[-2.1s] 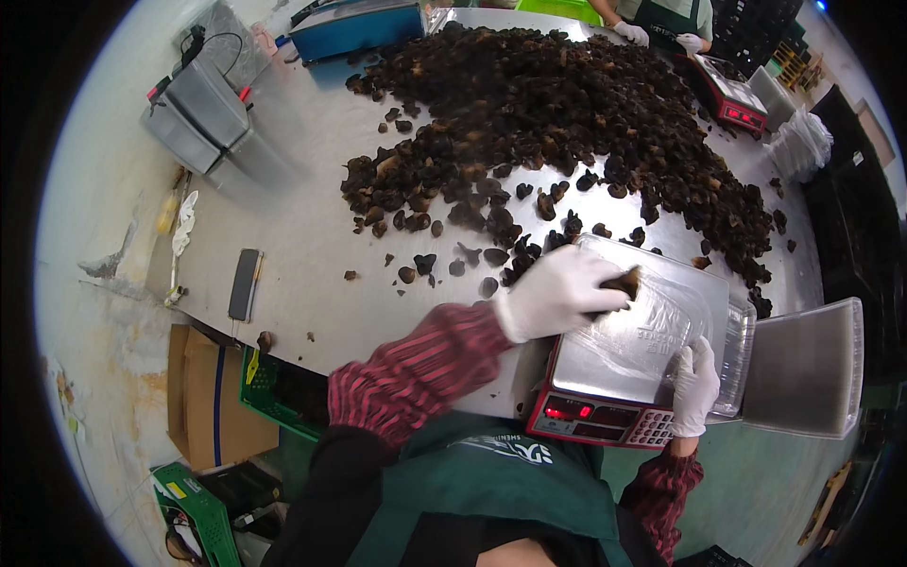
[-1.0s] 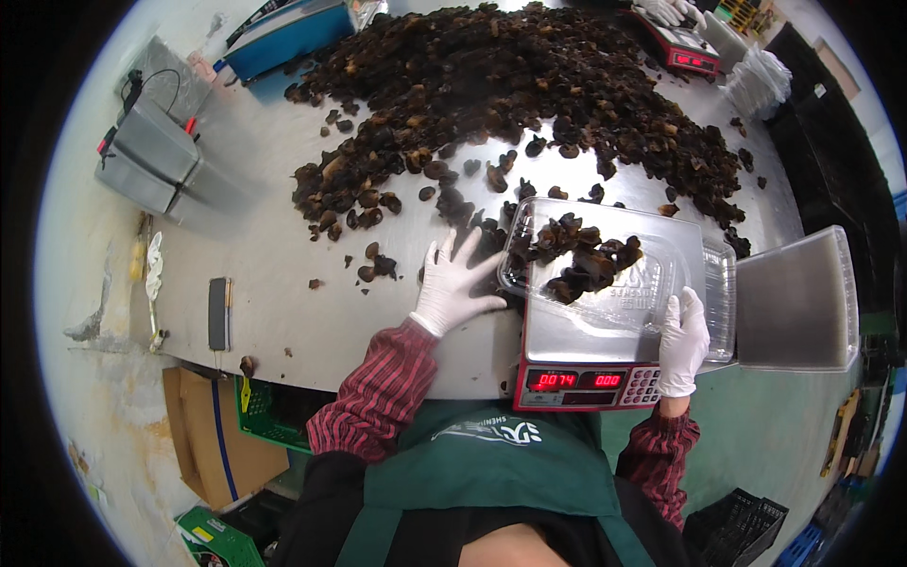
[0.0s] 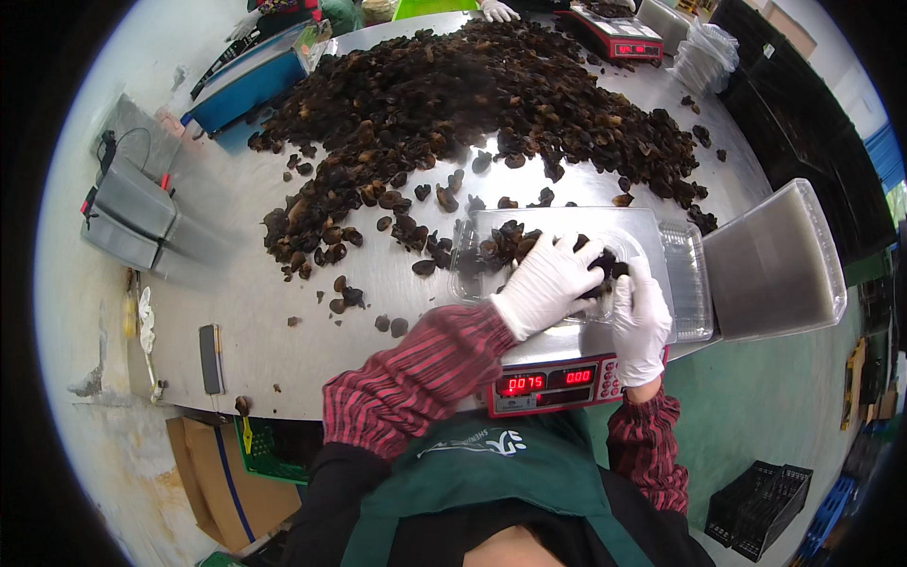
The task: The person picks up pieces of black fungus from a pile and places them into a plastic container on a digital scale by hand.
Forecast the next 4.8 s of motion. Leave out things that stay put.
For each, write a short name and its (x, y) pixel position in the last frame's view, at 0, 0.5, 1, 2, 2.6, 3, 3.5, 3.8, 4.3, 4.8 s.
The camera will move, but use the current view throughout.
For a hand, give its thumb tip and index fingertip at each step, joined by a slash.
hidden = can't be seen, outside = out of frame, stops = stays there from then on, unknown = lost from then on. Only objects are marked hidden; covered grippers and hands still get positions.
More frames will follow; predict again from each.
handful of black fungus: (607, 268) (575, 273) (575, 273) hidden hidden hidden hidden hidden hidden hidden
handful of black fungus: hidden hidden hidden hidden hidden hidden (450, 192) (448, 195) (424, 262) (530, 256)
left hand: (591, 301)/(591, 277) (488, 258)/(492, 240) (452, 254)/(455, 241) (348, 295)/(357, 285) (435, 245)/(435, 234) (464, 241)/(469, 211) (407, 220)/(427, 199) (444, 194)/(451, 194) (425, 266)/(435, 253) (514, 281)/(537, 244)
right hand: (622, 284)/(634, 258) (630, 270)/(633, 251) (632, 264)/(641, 246) (660, 287)/(665, 274) (660, 297)/(665, 286) (663, 296)/(667, 286) (663, 290)/(667, 280) (670, 291)/(673, 282) (660, 295)/(666, 284) (638, 298)/(646, 286)

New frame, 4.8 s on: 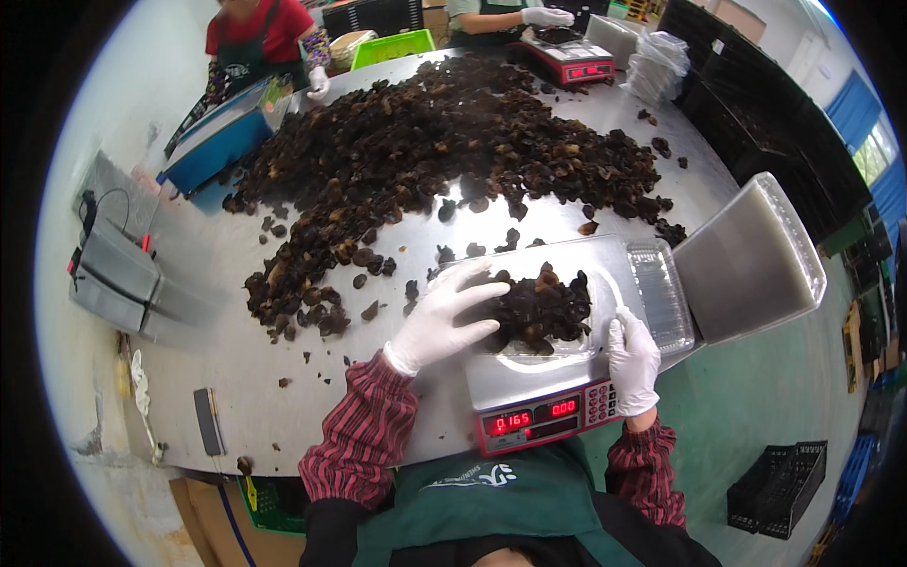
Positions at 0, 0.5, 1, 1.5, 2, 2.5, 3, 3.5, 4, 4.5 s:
clear plastic container: (527, 308) (527, 308) (527, 308) (527, 308) (527, 308) (527, 308) (527, 308) (527, 308) (527, 308) (470, 355)
left hand: (487, 326)/(505, 288) (481, 328)/(485, 290) (361, 345)/(362, 332) (422, 310)/(413, 292) (373, 301)/(370, 288) (387, 300)/(385, 287) (427, 269)/(429, 248) (520, 275)/(521, 265) (474, 228)/(479, 218) (429, 334)/(432, 336)
right hand: (612, 323)/(619, 309) (600, 320)/(606, 313) (637, 322)/(638, 313) (634, 324)/(635, 317) (634, 327)/(635, 319) (632, 329)/(632, 321) (635, 338)/(633, 334) (608, 353)/(605, 353) (567, 371)/(560, 375) (520, 382)/(510, 393)

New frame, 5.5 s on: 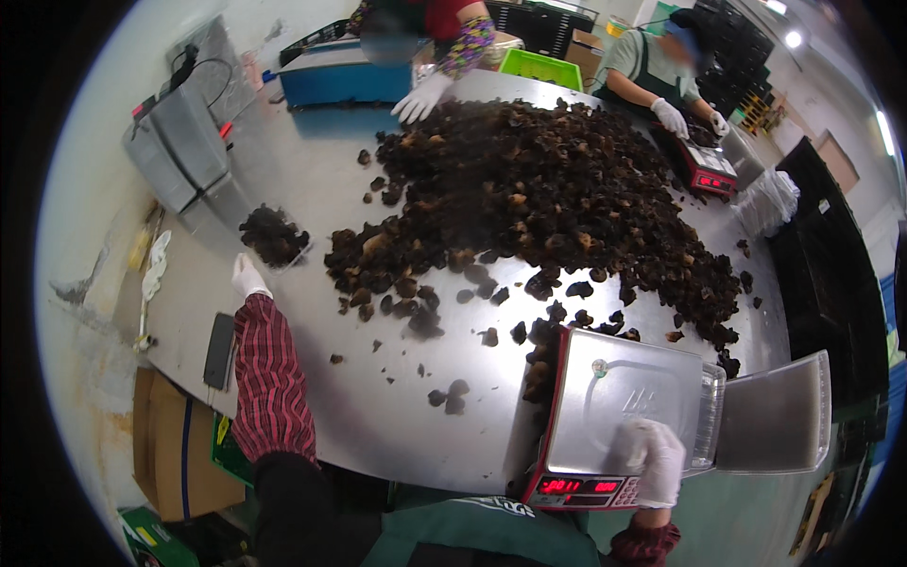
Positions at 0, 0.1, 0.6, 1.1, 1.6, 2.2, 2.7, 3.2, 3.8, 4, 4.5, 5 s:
handful of black fungus: hidden hidden hidden hidden hidden hidden hidden hidden hidden hidden (474, 369) (516, 374)
left hand: (253, 252)/(249, 250) (262, 227)/(254, 217) (511, 254)/(507, 223) (478, 343)/(479, 333) (489, 337)/(492, 306) (519, 354)/(525, 329) (476, 335)/(481, 309) (486, 410)/(496, 378) (475, 425)/(477, 391) (504, 420)/(513, 386) (482, 405)/(490, 376) (522, 383)/(525, 377)
right hand: (654, 424)/(641, 424) (694, 418)/(686, 418) (684, 427)/(691, 428) (684, 426)/(691, 428) (683, 427)/(692, 427) (685, 422)/(692, 422) (687, 418)/(693, 417) (689, 419)/(696, 418) (682, 434)/(682, 431) (681, 434)/(680, 429) (686, 431)/(686, 432) (647, 448)/(646, 442)

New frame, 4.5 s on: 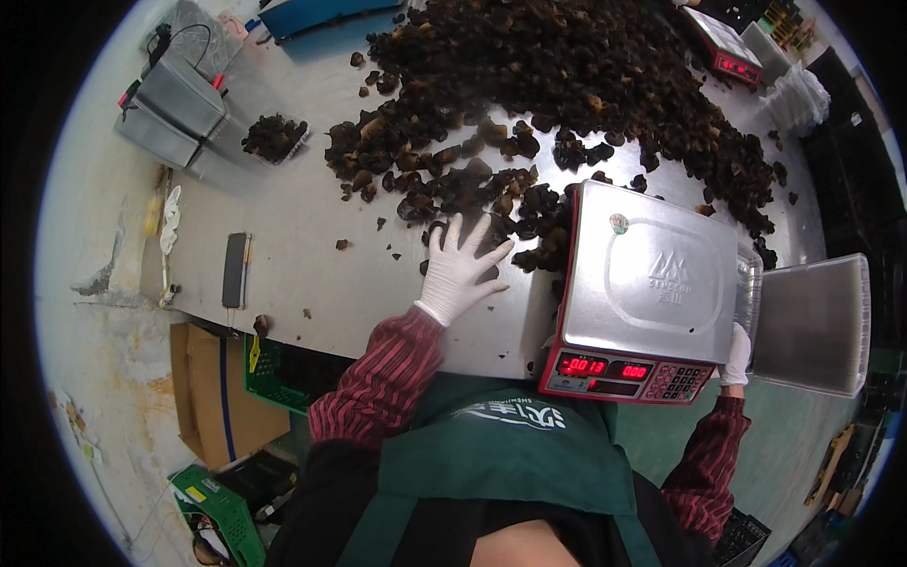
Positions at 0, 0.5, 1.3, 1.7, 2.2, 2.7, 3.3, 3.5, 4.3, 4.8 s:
clear plastic container: hidden (663, 275) (627, 251) stops
handful of black fungus: (489, 238) (529, 234) (633, 255) (633, 255) (633, 255) (633, 255) (633, 255) (633, 255) (633, 255) hidden
handful of black fungus: hidden hidden hidden hidden hidden hidden (495, 265) (495, 265) (596, 237) (664, 277)
left hand: (500, 279)/(506, 246) (534, 242)/(536, 234) (500, 173)/(496, 168) (470, 153)/(471, 155) (319, 298)/(310, 272) (502, 271)/(502, 235) (425, 229)/(432, 209) (444, 240)/(446, 224) (599, 252)/(615, 221) (659, 287)/(681, 249)
right hand: (725, 331)/(725, 333) (681, 336)/(680, 328) (690, 319)/(697, 308) (686, 318)/(693, 307) (706, 316)/(709, 312) (706, 322)/(708, 319) (709, 320)/(712, 316) (710, 322)/(713, 317) (693, 302)/(705, 290) (689, 282)/(700, 265)

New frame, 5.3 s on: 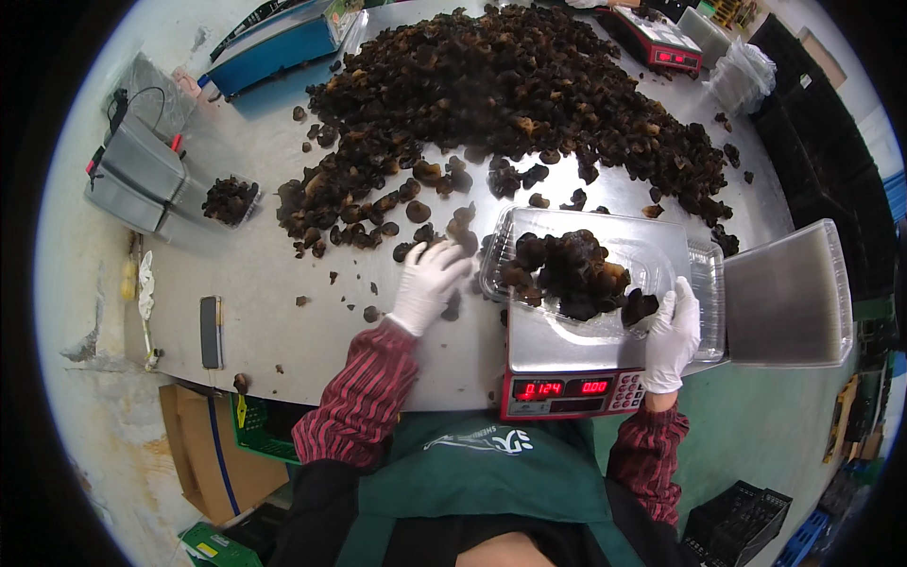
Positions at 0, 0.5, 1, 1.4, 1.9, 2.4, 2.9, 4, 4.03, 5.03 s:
left hand: (461, 280)/(468, 259) (460, 308)/(454, 264) (438, 279)/(444, 263) (454, 240)/(452, 226) (587, 291)/(607, 255) (420, 215)/(425, 212) (596, 255)/(615, 254) (432, 293)/(438, 278) (427, 301)/(434, 287) (299, 397)/(299, 389)
right hand: (671, 294)/(682, 278) (601, 267)/(628, 237) (640, 261)/(646, 264) (646, 270)/(643, 250) (639, 266)/(642, 252) (676, 276)/(685, 265) (675, 315)/(679, 305) (611, 273)/(627, 285) (616, 274)/(630, 284) (483, 357)/(491, 344)

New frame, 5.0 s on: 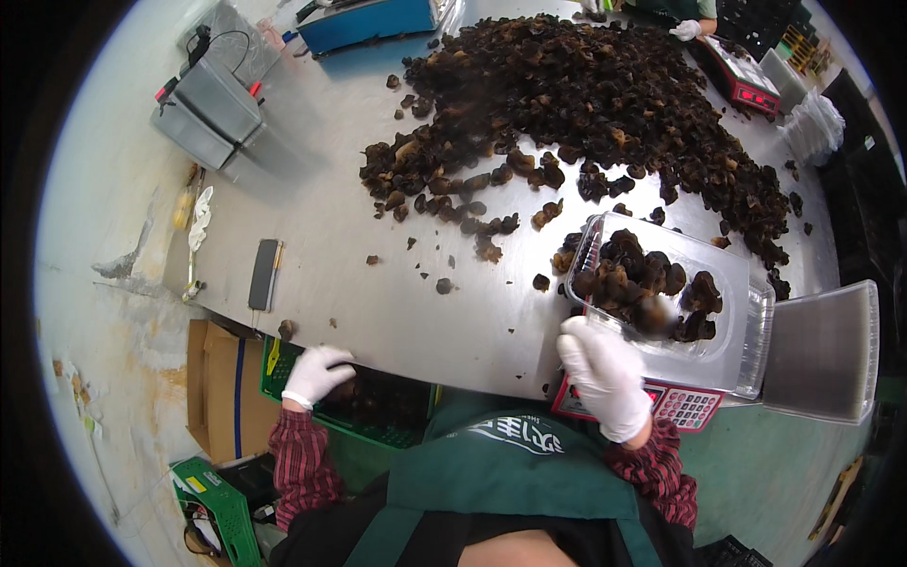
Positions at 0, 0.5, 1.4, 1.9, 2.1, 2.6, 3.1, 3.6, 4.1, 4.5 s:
left hand: (348, 355)/(349, 347) (510, 179)/(524, 154) (647, 264)/(677, 241) (657, 311)/(692, 284) (572, 182)/(584, 166) (557, 152)/(560, 150) (667, 255)/(693, 264) (538, 207)/(543, 197) (666, 237)/(686, 239) (671, 225)/(685, 228)
right hand: (561, 345)/(570, 333) (714, 340)/(713, 333) (731, 367)/(731, 362) (720, 363)/(716, 364) (726, 367)/(722, 368) (727, 363)/(725, 363) (727, 372)/(724, 371) (730, 374)/(727, 371) (723, 365)/(718, 367) (711, 372)/(708, 372)

